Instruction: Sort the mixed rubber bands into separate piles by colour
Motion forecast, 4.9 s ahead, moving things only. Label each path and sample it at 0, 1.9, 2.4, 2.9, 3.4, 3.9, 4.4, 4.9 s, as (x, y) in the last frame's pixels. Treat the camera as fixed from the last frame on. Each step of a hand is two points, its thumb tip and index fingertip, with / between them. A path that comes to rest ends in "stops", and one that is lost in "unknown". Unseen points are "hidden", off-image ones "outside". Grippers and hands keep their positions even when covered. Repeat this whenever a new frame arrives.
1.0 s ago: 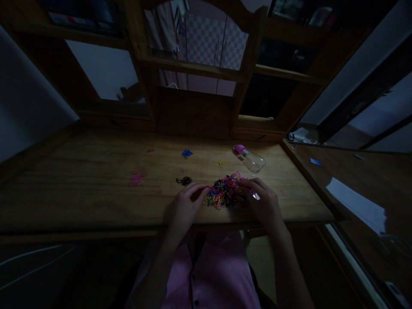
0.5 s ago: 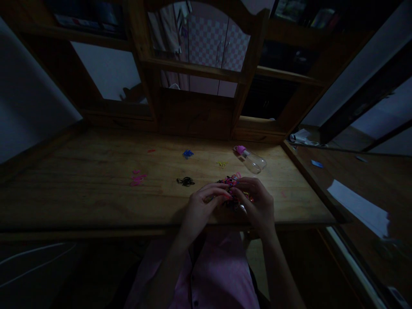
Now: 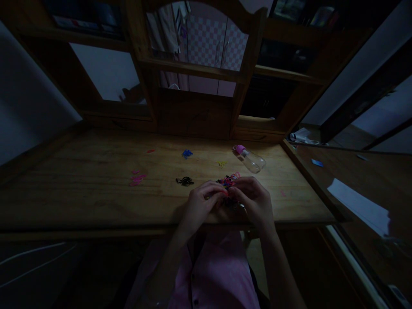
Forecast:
small bunch of red rubber bands: (226, 194) (151, 148) (150, 151) hidden hidden hidden hidden hidden
small bunch of red rubber bands: hidden hidden hidden hidden hidden hidden (213, 183) (220, 188)
left hand: (225, 193)/(228, 194) (155, 145)/(153, 146) (157, 141)/(154, 143) (218, 194)/(224, 192) (205, 194)/(211, 192) (208, 196)/(208, 197) (211, 192)/(216, 182) (217, 191)/(221, 188)
right hand: (232, 189)/(235, 184) (262, 190)/(258, 187) (271, 189)/(266, 186) stops

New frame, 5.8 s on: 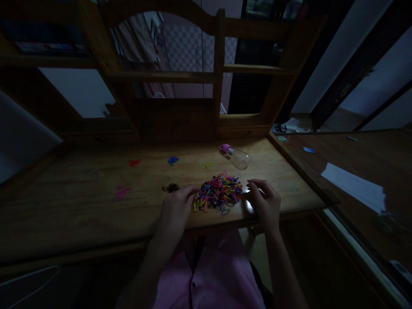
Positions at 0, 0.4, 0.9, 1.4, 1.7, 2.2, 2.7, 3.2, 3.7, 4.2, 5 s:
small bunch of red rubber bands: hidden hidden hidden (219, 183) (219, 183) (219, 183) (219, 185) (222, 184) (229, 186) (234, 191) (237, 186)
left hand: (195, 193)/(201, 192) (197, 193)/(203, 190) (217, 185)/(219, 182) (218, 184)/(218, 184) (219, 182)/(218, 183) (217, 183)/(220, 183) (219, 185)/(220, 176) (220, 183)/(222, 181) (227, 187)/(229, 186) (231, 189)/(234, 192) (225, 182)/(225, 186)
right hand: (253, 184)/(250, 183) (236, 193)/(233, 186) (241, 189)/(236, 185) (240, 191)/(237, 187) (243, 191)/(239, 186) (242, 190)/(239, 186) (240, 190)/(239, 186) (242, 190)/(238, 186) (240, 192)/(238, 184) (240, 193)/(238, 189) (242, 190)/(240, 187)

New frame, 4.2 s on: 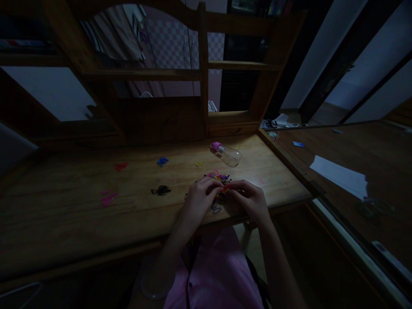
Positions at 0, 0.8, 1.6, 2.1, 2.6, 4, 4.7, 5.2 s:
left hand: (221, 187)/(225, 190) (215, 181)/(215, 184) (214, 181)/(215, 185) (220, 184)/(223, 182) (224, 187)/(229, 183) unknown
right hand: (230, 190)/(228, 187) (232, 187)/(230, 184) (231, 187)/(230, 185) (231, 188)/(229, 185) (231, 189)/(228, 185) (237, 182)/(233, 182) stops

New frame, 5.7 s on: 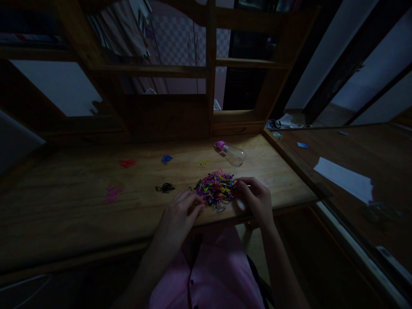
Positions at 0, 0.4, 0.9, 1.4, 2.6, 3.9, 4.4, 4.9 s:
small bunch of red rubber bands: (203, 204) (201, 197) (204, 196) hidden (201, 188) hidden (218, 181) (211, 179)
left hand: (202, 203)/(202, 206) (200, 197)/(202, 197) (203, 197)/(206, 193) (200, 191)/(204, 191) (198, 188)/(202, 188) (221, 186)/(224, 187) (217, 181)/(220, 181) (211, 180)/(212, 178)

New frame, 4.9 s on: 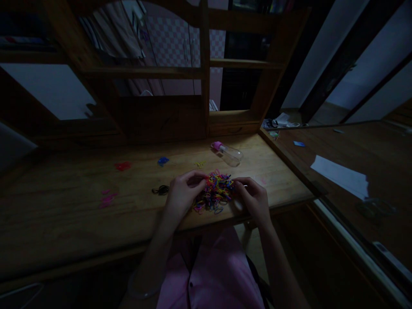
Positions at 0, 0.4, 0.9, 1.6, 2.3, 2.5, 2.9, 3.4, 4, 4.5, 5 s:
small bunch of red rubber bands: (207, 180) (207, 182) (209, 183) (226, 185) (123, 166) hidden hidden hidden hidden hidden hidden
yellow rubber band: hidden hidden hidden hidden hidden hidden hidden hidden (183, 194) (194, 168) (196, 167)
left hand: (207, 182)/(208, 179) (207, 181)/(208, 179) (210, 181)/(212, 179) (226, 183)/(227, 180) (122, 161)/(127, 162) (130, 161)/(136, 159) (188, 206)/(189, 195) (186, 205)/(189, 204) (182, 197)/(187, 188) (191, 173)/(195, 170) (192, 167)/(192, 168)
right hand: (238, 183)/(233, 183) (238, 183)/(234, 183) (237, 185)/(233, 182) (232, 191)/(229, 189) (235, 186)/(233, 187) stops

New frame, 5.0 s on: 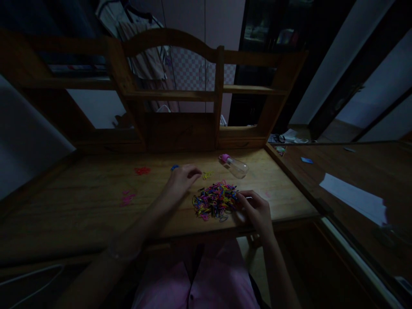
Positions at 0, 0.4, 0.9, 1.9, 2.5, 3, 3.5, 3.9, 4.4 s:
left hand: (202, 176)/(202, 177) (171, 200)/(173, 218) (176, 203)/(173, 223) (191, 211)/(190, 196) (188, 208)/(190, 201) (186, 207)/(190, 200) (186, 205)/(190, 201) (186, 205)/(189, 201) (187, 207)/(190, 204)
right hand: (241, 196)/(239, 197) (223, 201)/(219, 193) (200, 211)/(195, 211) (191, 205)/(196, 198) (189, 205)/(191, 203) (190, 204)/(192, 201) (193, 202)/(195, 200) (198, 201)/(196, 198) (194, 204)/(188, 199)

